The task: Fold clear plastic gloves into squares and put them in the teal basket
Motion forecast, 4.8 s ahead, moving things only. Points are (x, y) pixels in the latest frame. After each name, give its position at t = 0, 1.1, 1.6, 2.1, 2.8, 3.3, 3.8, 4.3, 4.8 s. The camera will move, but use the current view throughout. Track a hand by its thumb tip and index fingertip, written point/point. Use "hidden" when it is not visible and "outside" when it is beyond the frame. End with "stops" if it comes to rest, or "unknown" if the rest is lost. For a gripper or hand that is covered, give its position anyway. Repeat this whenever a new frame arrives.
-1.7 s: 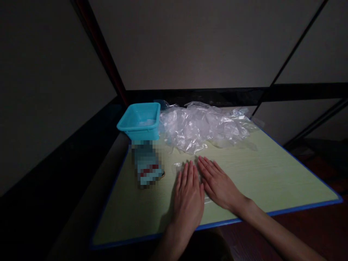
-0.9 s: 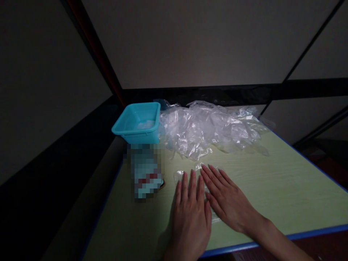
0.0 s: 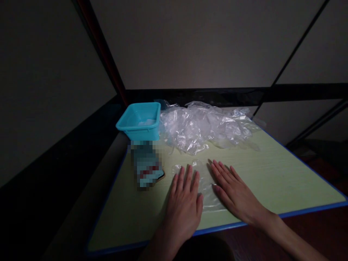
clear plastic glove: (204, 186) (202, 187) (201, 187) (201, 185) (204, 187) (207, 193) (203, 208) (198, 196) (201, 196)
left hand: (203, 194)/(200, 173) (186, 203)/(194, 191) (187, 208)/(195, 196) (188, 213)/(194, 197) (185, 203)/(189, 207) (177, 180)/(184, 185) (184, 161)/(182, 172) (199, 161)/(196, 160) (201, 165)/(205, 158)
right hand: (216, 186)/(210, 165) (232, 214)/(223, 210) (223, 215)/(221, 216) (231, 206)/(219, 200) (237, 199)/(226, 197) (237, 186)/(233, 188) (223, 187)/(230, 187) (220, 194)/(227, 198) (232, 193)/(227, 187)

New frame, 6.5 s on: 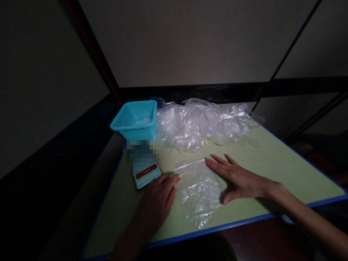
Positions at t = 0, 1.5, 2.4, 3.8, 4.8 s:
clear plastic glove: (199, 191) (191, 181) (198, 188) (203, 185) (199, 187)
left hand: (174, 188)/(181, 179) (231, 237)/(226, 201) (211, 204)/(195, 165) (221, 201)/(202, 162) (187, 206)/(195, 192)

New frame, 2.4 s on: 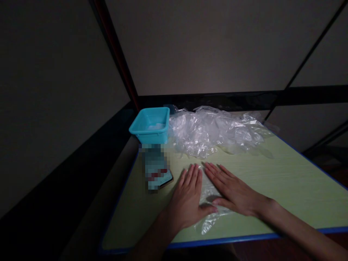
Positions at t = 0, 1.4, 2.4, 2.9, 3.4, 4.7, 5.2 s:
left hand: (220, 212)/(205, 171) (231, 210)/(212, 169) (197, 211)/(205, 198) (195, 205)/(203, 196) (195, 203)/(203, 197) (189, 200)/(196, 189) (183, 193)/(190, 188)
right hand: (213, 205)/(205, 171) (213, 200)/(208, 170) (240, 211)/(230, 206) (240, 211)/(232, 212) (241, 211)/(233, 214) (233, 193)/(222, 192) (234, 193)/(224, 190)

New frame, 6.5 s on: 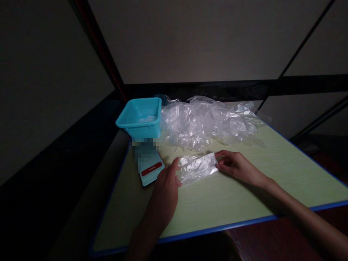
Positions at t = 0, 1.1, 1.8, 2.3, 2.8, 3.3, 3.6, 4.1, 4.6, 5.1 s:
left hand: (173, 177)/(180, 160) (189, 176)/(187, 154) (179, 173)/(184, 158) (220, 209)/(217, 178) (221, 213)/(221, 179) (220, 213)/(218, 176) (220, 211)/(218, 178) (220, 212)/(219, 180) unknown
right hand: (217, 166)/(213, 161) (217, 163)/(212, 155) (220, 182)/(222, 180) (224, 187)/(215, 175) (225, 186)/(216, 176) (226, 184)/(217, 169) (225, 185)/(215, 173) (226, 184)/(217, 171) (226, 187)/(216, 178) (225, 190)/(215, 178)

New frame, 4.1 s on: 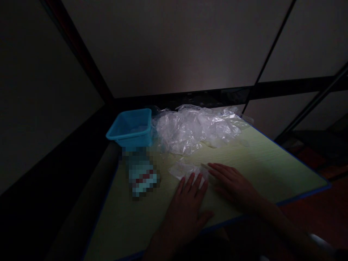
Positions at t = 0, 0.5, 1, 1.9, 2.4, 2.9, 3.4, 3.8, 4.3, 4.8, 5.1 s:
clear plastic glove: (188, 173) (189, 173) (190, 173) (186, 172) (187, 171) (190, 174) (193, 174) (194, 174) (200, 182) (198, 184) (197, 182)
right hand: (216, 186)/(206, 174) (216, 188)/(206, 181) (216, 192)/(206, 181) (201, 195)/(196, 174) (200, 197)/(197, 174) (200, 198)/(198, 174) (212, 175)/(208, 168) (207, 169)/(209, 170) (208, 168)/(209, 171) (218, 188)/(220, 189) (216, 184)/(210, 185)

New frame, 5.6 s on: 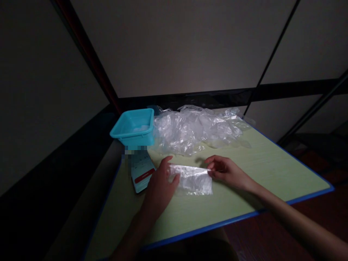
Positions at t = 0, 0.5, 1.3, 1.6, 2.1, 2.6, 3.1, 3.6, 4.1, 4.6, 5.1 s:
left hand: (175, 174)/(174, 159) (217, 209)/(209, 177) (221, 216)/(212, 180) unknown
right hand: (208, 173)/(205, 166) (221, 180)/(209, 179) (217, 187)/(204, 175) (216, 185)/(203, 172) (216, 186)/(205, 169) (210, 180)/(203, 173) (205, 179)/(204, 174) (205, 182)/(204, 173) (206, 182)/(203, 174) (210, 174)/(211, 177) (211, 192)/(209, 194)

